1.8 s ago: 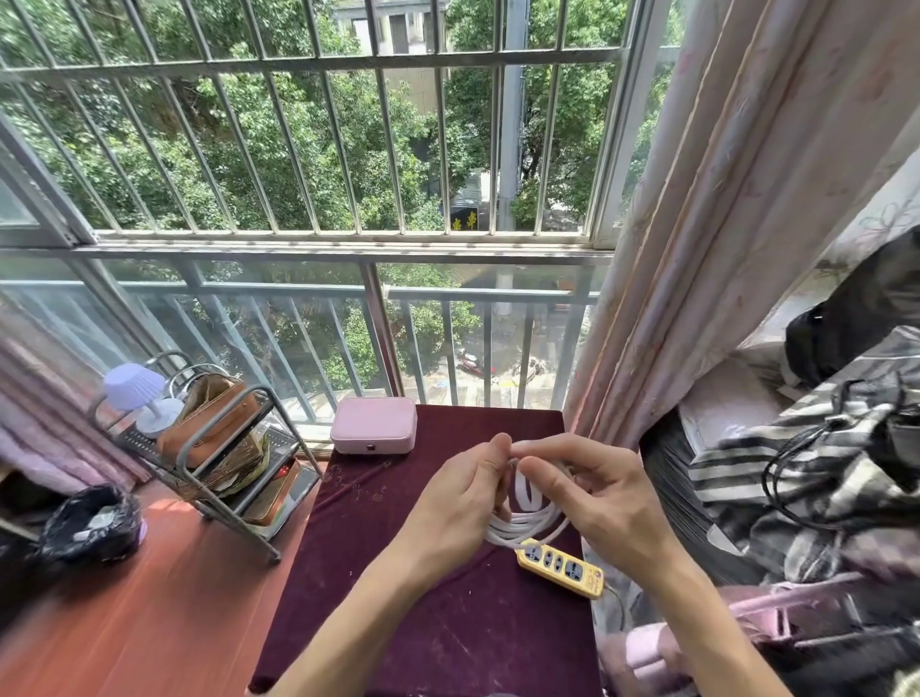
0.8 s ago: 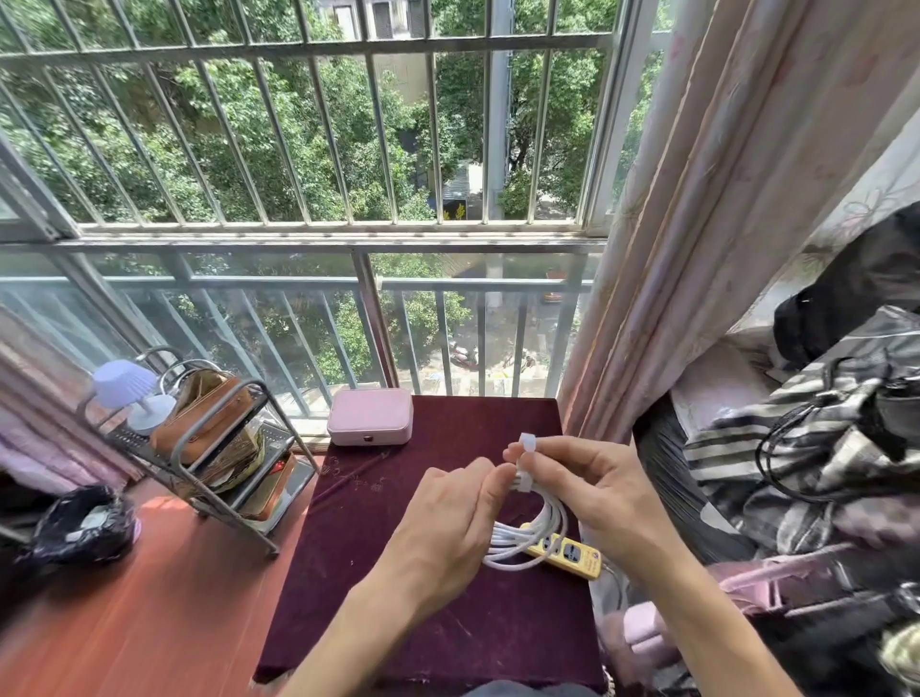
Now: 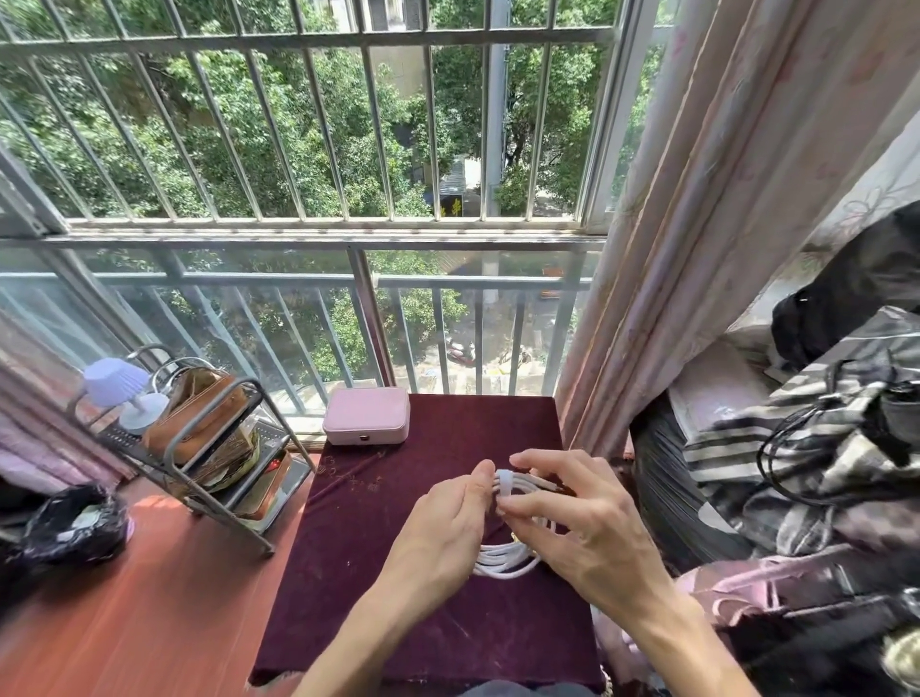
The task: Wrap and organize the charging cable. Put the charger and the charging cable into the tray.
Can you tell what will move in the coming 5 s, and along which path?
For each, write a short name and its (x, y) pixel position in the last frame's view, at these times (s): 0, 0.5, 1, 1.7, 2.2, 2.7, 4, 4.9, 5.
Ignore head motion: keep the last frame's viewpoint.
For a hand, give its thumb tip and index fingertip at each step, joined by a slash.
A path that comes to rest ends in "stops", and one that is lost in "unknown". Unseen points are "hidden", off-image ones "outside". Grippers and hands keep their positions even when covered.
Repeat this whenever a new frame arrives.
coiled white charging cable: (512, 529) (510, 495) (512, 521) (486, 537) (514, 593) (529, 609) (552, 679) outside outside
white charger plug: hidden hidden (446, 490) (446, 490) (446, 490) (446, 490) outside outside outside
left hand: (492, 461)/(494, 530) (487, 469)/(494, 509) (487, 494)/(481, 482) (464, 532)/(477, 555) (429, 537)/(429, 545) (444, 506)/(428, 503) outside outside outside
right hand: (506, 516)/(501, 509) (494, 483)/(481, 488) (529, 473)/(498, 499) (506, 517)/(499, 543) (529, 582)/(519, 601) (543, 599)/(533, 615) (563, 664)/(559, 685) outside outside

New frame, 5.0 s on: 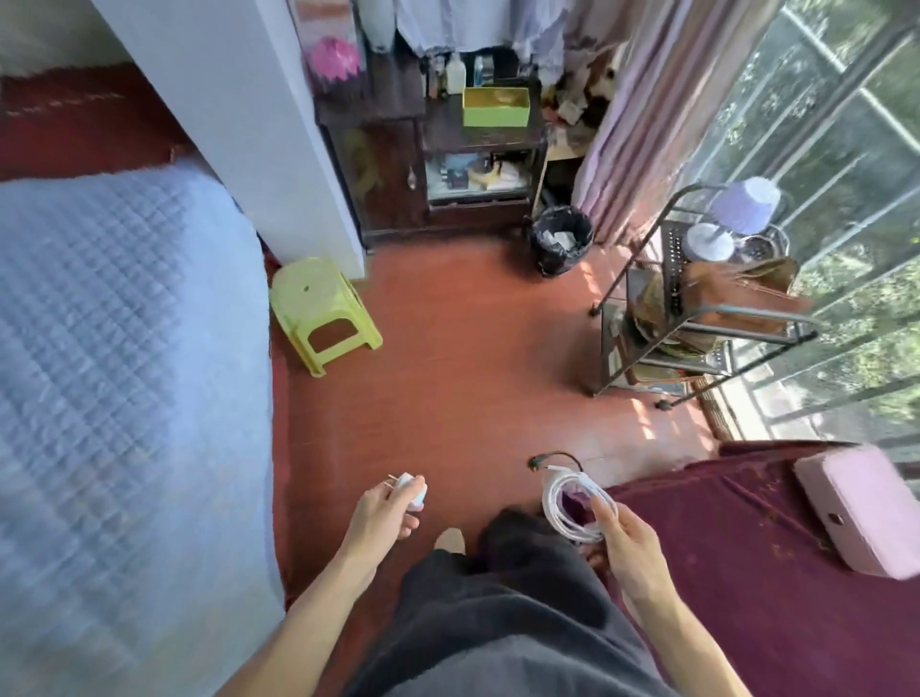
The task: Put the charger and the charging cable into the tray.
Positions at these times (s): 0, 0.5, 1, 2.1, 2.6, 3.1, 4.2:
coiled white charging cable: (578, 506) (586, 339) (535, 216) (552, 68) (533, 53) (518, 76) (503, 114)
white charger plug: (411, 492) (454, 320) (418, 227) (469, 37) (473, 7) (472, 48) (470, 75)
left hand: (416, 484)/(421, 496) (457, 328)/(456, 344) (422, 244)/(423, 261) (474, 65)/(469, 73) (481, 36)/(474, 39) (477, 70)/(470, 77) (477, 94)/(470, 98)
right hand: (591, 501)/(578, 514) (599, 334)/(586, 347) (545, 207)/(537, 225) (560, 65)/(555, 72) (539, 48)/(540, 54) (522, 72)/(526, 78) (513, 106)/(519, 109)

